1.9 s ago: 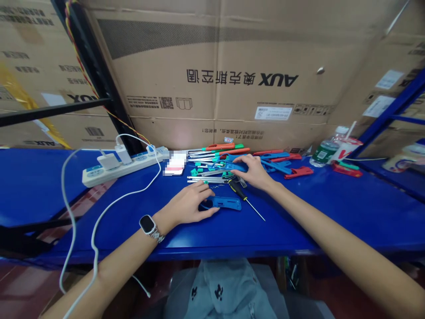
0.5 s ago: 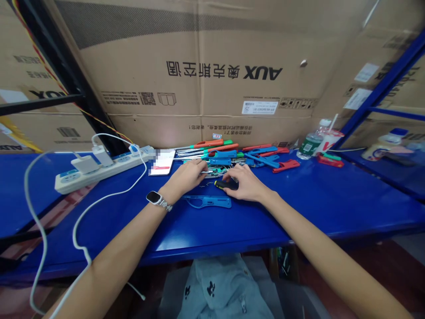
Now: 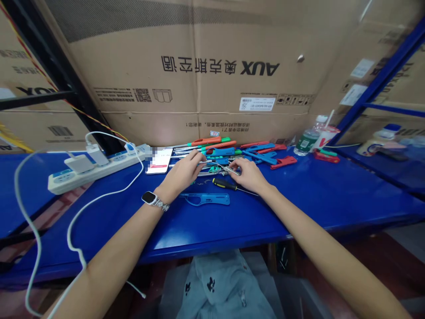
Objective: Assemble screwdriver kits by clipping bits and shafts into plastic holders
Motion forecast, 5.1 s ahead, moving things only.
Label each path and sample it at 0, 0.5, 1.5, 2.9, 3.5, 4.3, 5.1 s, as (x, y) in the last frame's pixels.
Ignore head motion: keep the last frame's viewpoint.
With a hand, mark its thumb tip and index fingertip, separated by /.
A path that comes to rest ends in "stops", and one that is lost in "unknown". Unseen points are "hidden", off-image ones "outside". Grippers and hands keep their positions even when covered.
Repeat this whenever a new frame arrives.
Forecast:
metal shaft with wired mechanism: (210, 163) (209, 159) (209, 158) (208, 157) (206, 157) (205, 149) (201, 148)
loose metal shaft: (208, 174) (208, 174) (207, 174) (208, 181) (202, 182) (197, 182) (197, 182)
left hand: (205, 164)/(205, 163) (202, 162)/(204, 161) (202, 161)/(202, 161) (202, 161)/(202, 161) (199, 159)/(199, 158) (198, 155)/(199, 154) (194, 154)/(194, 152)
right hand: (231, 173)/(230, 170) (234, 169)/(229, 164) (230, 161)/(232, 161) (234, 165)/(230, 169) (230, 165)/(221, 167) (223, 162)/(225, 157) (215, 167)/(217, 165)

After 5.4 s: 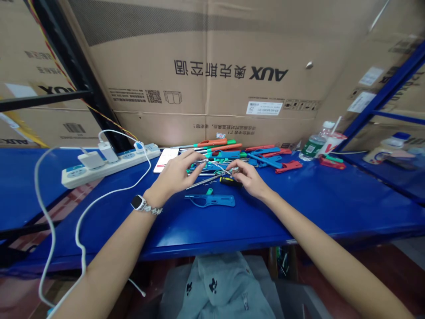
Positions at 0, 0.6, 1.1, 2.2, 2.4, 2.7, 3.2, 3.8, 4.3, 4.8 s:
metal shaft with wired mechanism: (209, 160) (212, 177) (213, 176) (217, 177) (215, 176) (215, 178) (215, 175) (215, 175) (215, 178) (216, 181)
left hand: (204, 164)/(205, 162) (210, 169)/(194, 182) (206, 168)/(196, 179) (209, 179)/(224, 164) (211, 177)/(218, 173) (210, 179)/(220, 175) (209, 177)/(218, 173) (210, 177)/(219, 174) (211, 178)/(218, 175) (211, 181)/(222, 180)
right hand: (232, 173)/(228, 171) (215, 195)/(218, 189) (221, 186)/(219, 171) (218, 181)/(220, 183) (221, 179)/(222, 181) (219, 181)/(220, 182) (215, 188)/(221, 180) (221, 180)/(221, 183) (224, 181)/(221, 183) (220, 185)/(220, 188)

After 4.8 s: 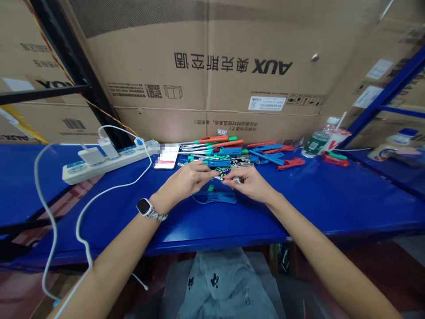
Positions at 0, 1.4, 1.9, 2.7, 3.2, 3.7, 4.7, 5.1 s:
metal shaft with wired mechanism: (217, 177) (211, 177) (207, 183) (210, 186) (207, 187) (210, 190) (213, 194) (213, 195)
left hand: (213, 177)/(223, 176) (207, 171)/(204, 177) (203, 180)/(199, 186) (211, 196)/(212, 196) (210, 199)/(217, 200) (208, 200)/(215, 204) (206, 204)/(216, 205) (212, 207)/(218, 204)
right hand: (222, 181)/(222, 184) (220, 185)/(223, 185) (211, 189)/(215, 193) (211, 189)/(212, 195) (216, 185)/(211, 187) (217, 190)/(211, 187) (221, 197)/(221, 195) (225, 198)/(222, 201)

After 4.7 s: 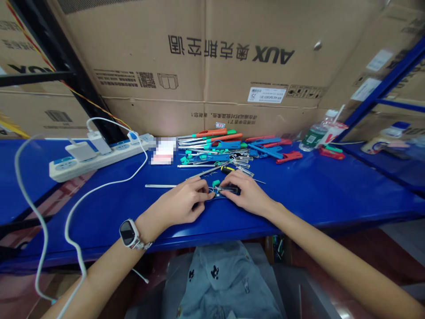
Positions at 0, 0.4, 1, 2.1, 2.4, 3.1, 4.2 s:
blue plastic casing half (base): (218, 195) (219, 196) (220, 191) (221, 185) stops
metal shaft with wired mechanism: (212, 189) (213, 189) (217, 188) (219, 182) (220, 183) (217, 182) (215, 181)
left hand: (206, 199)/(216, 200) (212, 201)/(218, 199) (215, 197)/(217, 198) (218, 191)/(217, 179) (218, 192)/(216, 179) (210, 183)/(213, 185) (209, 180)/(210, 182)
right hand: (222, 191)/(221, 190) (225, 192)/(222, 195) (229, 194)/(220, 191) (239, 188)/(225, 184) (236, 189)/(226, 185) (231, 187)/(228, 187) (230, 187)/(228, 188)

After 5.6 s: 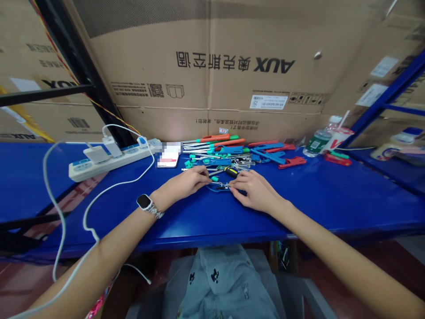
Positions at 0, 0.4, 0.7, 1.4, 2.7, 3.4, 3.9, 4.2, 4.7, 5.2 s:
blue plastic casing half (base): (222, 188) (221, 187) (213, 188) (212, 188) (222, 189) stops
left hand: (209, 181)/(212, 186) (207, 182)/(213, 186) (206, 184)/(213, 186) (202, 191)/(210, 186) (215, 196)/(216, 187) (222, 196)/(211, 189) (224, 191)/(213, 192) (222, 192)/(213, 191) (220, 194)/(223, 191) (217, 183)/(217, 179)
right hand: (230, 188)/(228, 191) (230, 189)/(228, 191) (217, 190)/(215, 188) (216, 196)/(215, 189) (230, 199)/(224, 184) stops

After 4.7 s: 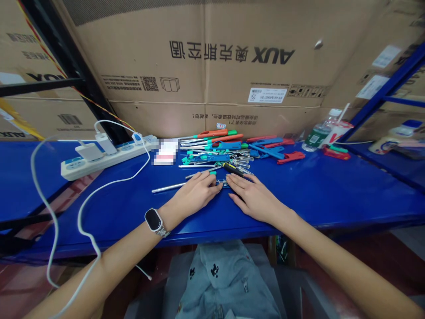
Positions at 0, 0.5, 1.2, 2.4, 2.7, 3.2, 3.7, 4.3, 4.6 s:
blue plastic casing half (base): (224, 184) (223, 184) (216, 182) (216, 182) (216, 182) (216, 182) (209, 184) stops
metal shaft with wired mechanism: (221, 183) (214, 180) (197, 179) (197, 179) (197, 179) (197, 179) (197, 179) (191, 179) (191, 179)
blue plastic casing half (cover): (218, 159) (218, 159) (209, 156) (222, 168) (220, 173) (217, 174) (216, 180) stops
left hand: (219, 190)/(221, 188) (215, 179)/(215, 175) (199, 156)/(200, 160) (213, 166)/(207, 161) (212, 167)/(206, 171) (206, 164)/(200, 174) (201, 164)/(195, 173) (194, 183)/(197, 180) (191, 183)/(193, 183)
right hand: (229, 194)/(222, 181) (230, 193)/(223, 178) (210, 161)/(207, 158) (218, 180)/(219, 165) (217, 181)/(219, 171) (214, 182)/(213, 169) (216, 189)/(214, 180) stops

